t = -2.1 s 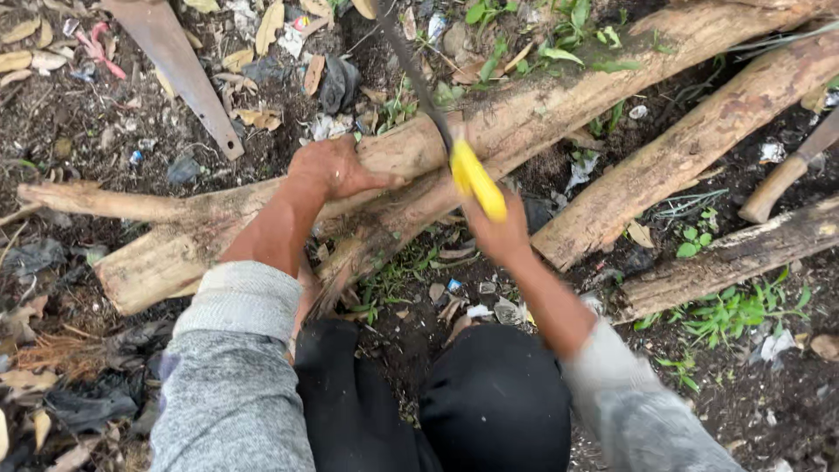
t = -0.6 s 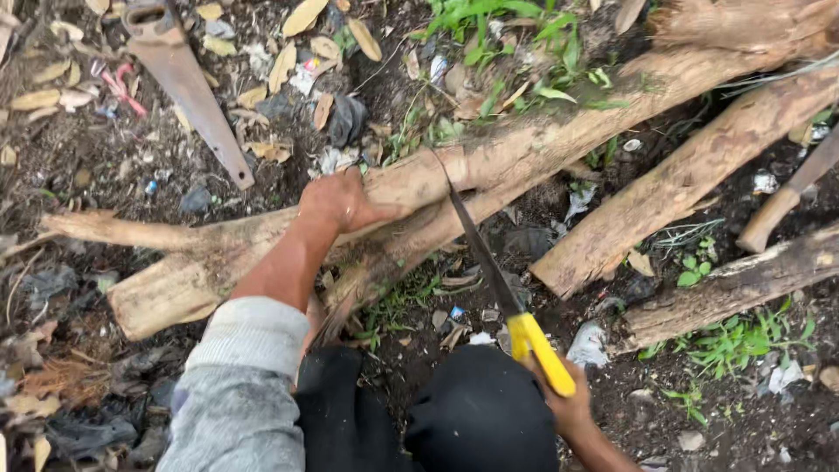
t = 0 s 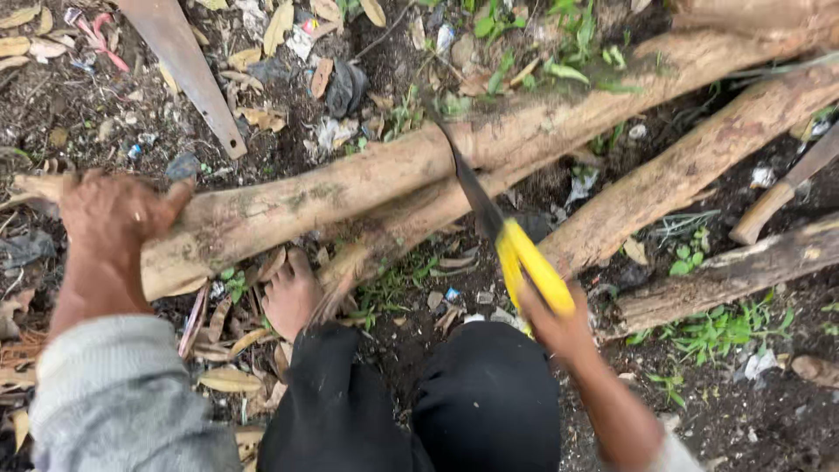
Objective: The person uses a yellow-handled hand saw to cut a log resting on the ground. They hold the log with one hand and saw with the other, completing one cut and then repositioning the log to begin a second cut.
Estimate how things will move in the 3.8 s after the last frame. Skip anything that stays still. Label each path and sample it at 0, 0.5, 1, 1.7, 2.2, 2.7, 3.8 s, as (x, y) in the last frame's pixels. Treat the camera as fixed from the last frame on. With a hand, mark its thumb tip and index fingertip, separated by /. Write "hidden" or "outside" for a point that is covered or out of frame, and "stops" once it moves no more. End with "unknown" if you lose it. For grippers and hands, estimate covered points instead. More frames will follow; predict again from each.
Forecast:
yellow-handled hand saw: (493, 220) (507, 249) (521, 295) (454, 147) (494, 252) (507, 283) (471, 184)
left hand: (198, 187)/(141, 231) (198, 185)/(154, 216) (198, 180)/(151, 219) (196, 184)/(144, 208) (195, 180)/(150, 183) (190, 184)/(149, 203) (186, 173)/(150, 188)
right hand: (500, 260)/(505, 247) (511, 283)/(526, 268) (516, 310)/(516, 286) (463, 211)/(478, 206) (475, 247)/(486, 228) (488, 261)/(493, 244) (472, 226)/(484, 224)

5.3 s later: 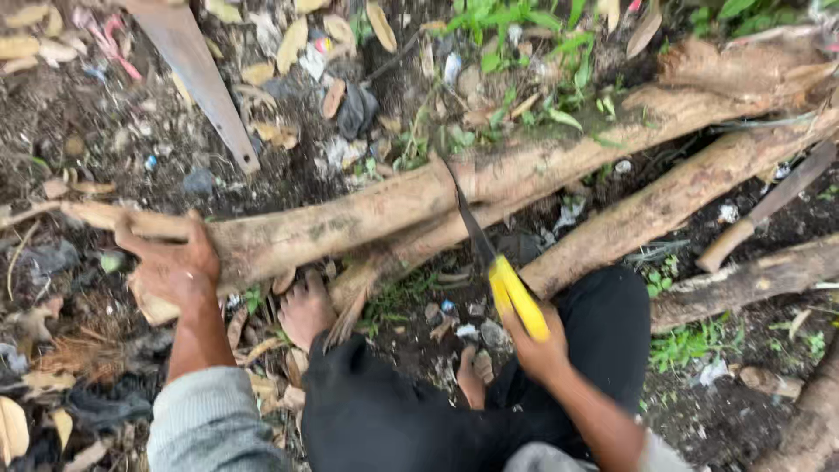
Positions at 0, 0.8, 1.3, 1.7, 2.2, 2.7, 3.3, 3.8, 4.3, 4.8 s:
yellow-handled hand saw: (488, 256) (477, 233) (497, 283) (484, 249) (505, 293) (448, 152) (494, 275) (500, 291) (465, 219) (450, 178)
left hand: (192, 213)/(112, 205) (185, 211)/(117, 204) (176, 209)/(112, 204) (177, 207)/(113, 204) (176, 209)/(114, 205) (296, 197)/(249, 177) (351, 216)/(308, 217) (347, 217)/(304, 211) stops
right hand: (484, 279)/(483, 267) (478, 265)/(480, 271) (494, 305)/(490, 304) (481, 279)/(481, 278) (490, 282)/(491, 255) (449, 186)/(459, 196) (489, 292)/(489, 280) (500, 308)/(497, 285) (471, 256)/(479, 257) (455, 240)/(465, 250)

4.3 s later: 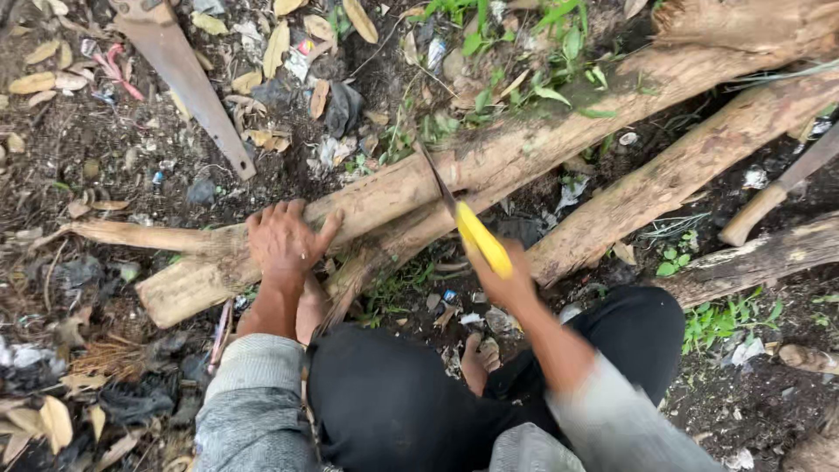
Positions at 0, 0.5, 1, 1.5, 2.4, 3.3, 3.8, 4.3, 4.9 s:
yellow-handled hand saw: (454, 207) (434, 165) (448, 203) (480, 264) (431, 164) (666, 153) (657, 218) (660, 252) (661, 290)
pale forked log: (448, 170) (458, 167) (454, 175) (453, 171) (404, 205) (442, 175) (433, 174) (432, 168) (419, 146)
left hand: (342, 211)/(302, 206) (339, 213)/(300, 209) (338, 214)/(301, 209) (338, 216)/(300, 212) (327, 217)/(291, 210) (328, 220)/(293, 206) (427, 139)/(410, 151) (430, 166)/(392, 142) (412, 187)/(389, 126)
right hand: (461, 245)/(471, 245) (444, 229)/(457, 239) (456, 256)/(464, 258) (481, 299)/(484, 288) (421, 152)/(418, 166) (638, 245)/(655, 233) (638, 324)/(655, 308) (639, 365)/(658, 346) (612, 362)/(634, 354)

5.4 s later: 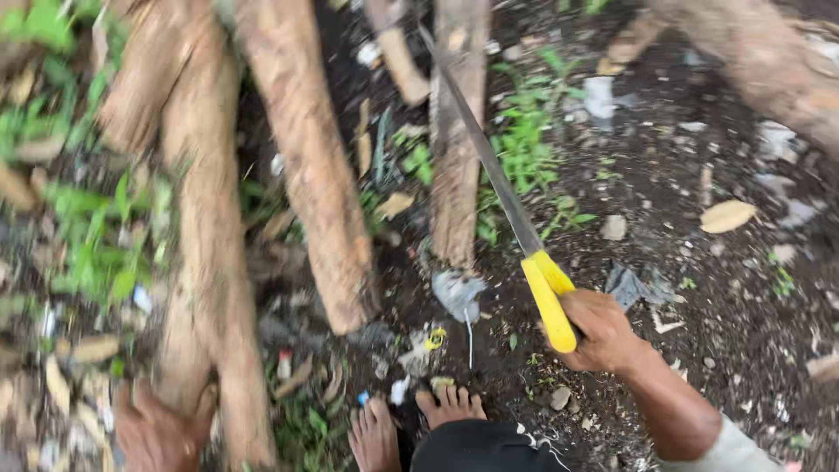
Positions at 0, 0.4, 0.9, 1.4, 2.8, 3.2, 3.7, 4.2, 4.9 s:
yellow-handled hand saw: (514, 216) (613, 292) (617, 306) (632, 297) (632, 297) (632, 297) (569, 290) (564, 291) (561, 275)
pale forked log: (203, 315) (208, 180) (208, 180) (208, 180) (208, 180) (208, 180) hidden hidden hidden
weathered grey split log: (456, 131) (456, 131) (462, 56) outside outside outside stops
long log with patchy reddish bark: (760, 66) (760, 66) (760, 66) (760, 66) outside (783, 27) (740, 59) (732, 99) (683, 119)
left hand: (217, 376)/(146, 364) (373, 225)/(362, 198) (489, 205)/(428, 157) (481, 210)/(417, 185) (778, 163)/(707, 159) (739, 135)/(726, 101) (756, 96)/(752, 33) (709, 150)/(723, 99) (650, 156)/(685, 97)
right hand: (552, 324)/(562, 317) (595, 392)/(607, 375) (604, 390)/(641, 370) (675, 373)/(707, 361) outside outside/(838, 135) (565, 371)/(572, 363) (572, 351)/(592, 346) (569, 394)/(561, 359)

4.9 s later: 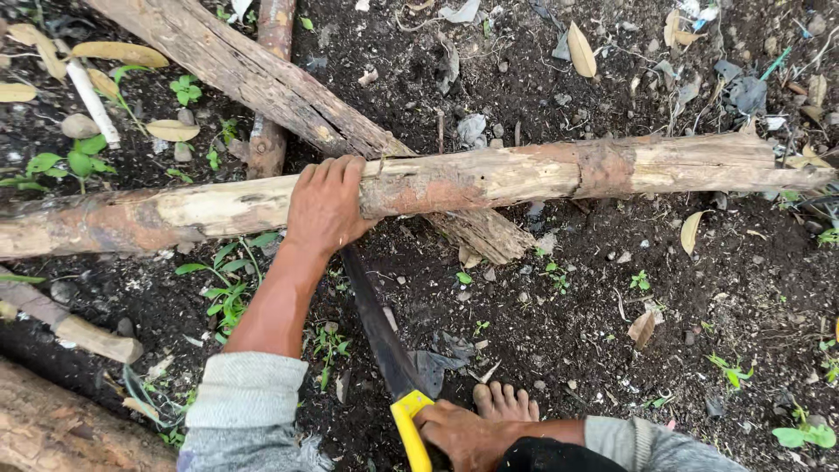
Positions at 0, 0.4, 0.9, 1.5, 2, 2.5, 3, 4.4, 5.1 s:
yellow-handled hand saw: (391, 357) (493, 341) (607, 335) (532, 118) (462, 173) (452, 107) (458, 120) (467, 166) (450, 108)
long log with patchy reddish bark: (361, 191) (357, 107) (353, 147) (353, 193) (340, 179) (343, 174) (345, 167) (338, 176) (335, 168)
left hand: (376, 222)/(356, 161) (385, 159)/(347, 82) (367, 177)/(345, 96) (373, 133)/(347, 126) (389, 109)/(365, 110) (393, 109)/(373, 116) (398, 187)/(392, 97) (396, 177)/(386, 104) (398, 175)/(384, 105)
right hand: outside/(441, 423) (561, 418)/(565, 402) (743, 426)/(723, 403) (575, 286)/(586, 270) (478, 283)/(495, 284) (479, 228)/(485, 244) (470, 244)/(480, 258) (479, 265)/(488, 283) (471, 234)/(495, 241)

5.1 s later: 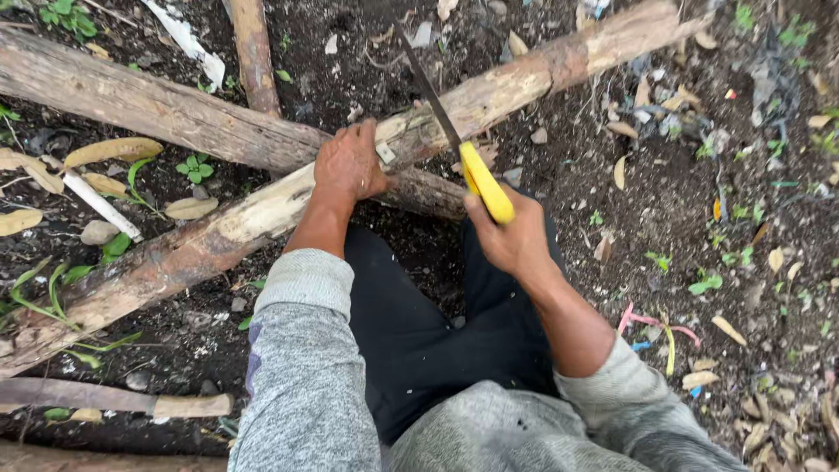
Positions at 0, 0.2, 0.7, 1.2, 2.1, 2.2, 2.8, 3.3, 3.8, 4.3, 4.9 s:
yellow-handled hand saw: (454, 142) (513, 239) (501, 227) (466, 160) (456, 166) (433, 103) (509, 222) (504, 218) (460, 164) (431, 89) (430, 96)
long log with patchy reddish bark: (315, 184) (313, 193) (319, 191) (319, 194) (323, 203) (321, 202) stops
left hand: (399, 187)/(368, 129) (399, 189)/(368, 126) (402, 187)/(369, 126) (400, 192)/(370, 130) (400, 205)/(376, 144) (400, 203)/(376, 144) (401, 197)/(375, 136) (405, 199)/(375, 135) (400, 195)/(373, 135) (409, 195)/(374, 133) (399, 195)/(370, 133)
right hand: (485, 227)/(500, 226) (522, 285)/(525, 270) (509, 268)/(514, 260) (488, 215)/(495, 217) (473, 218)/(481, 214) (457, 183)/(467, 185) (517, 258)/(517, 239) (513, 260)/(513, 241) (474, 211)/(483, 212) (462, 179)/(472, 184) (439, 127)/(451, 125)

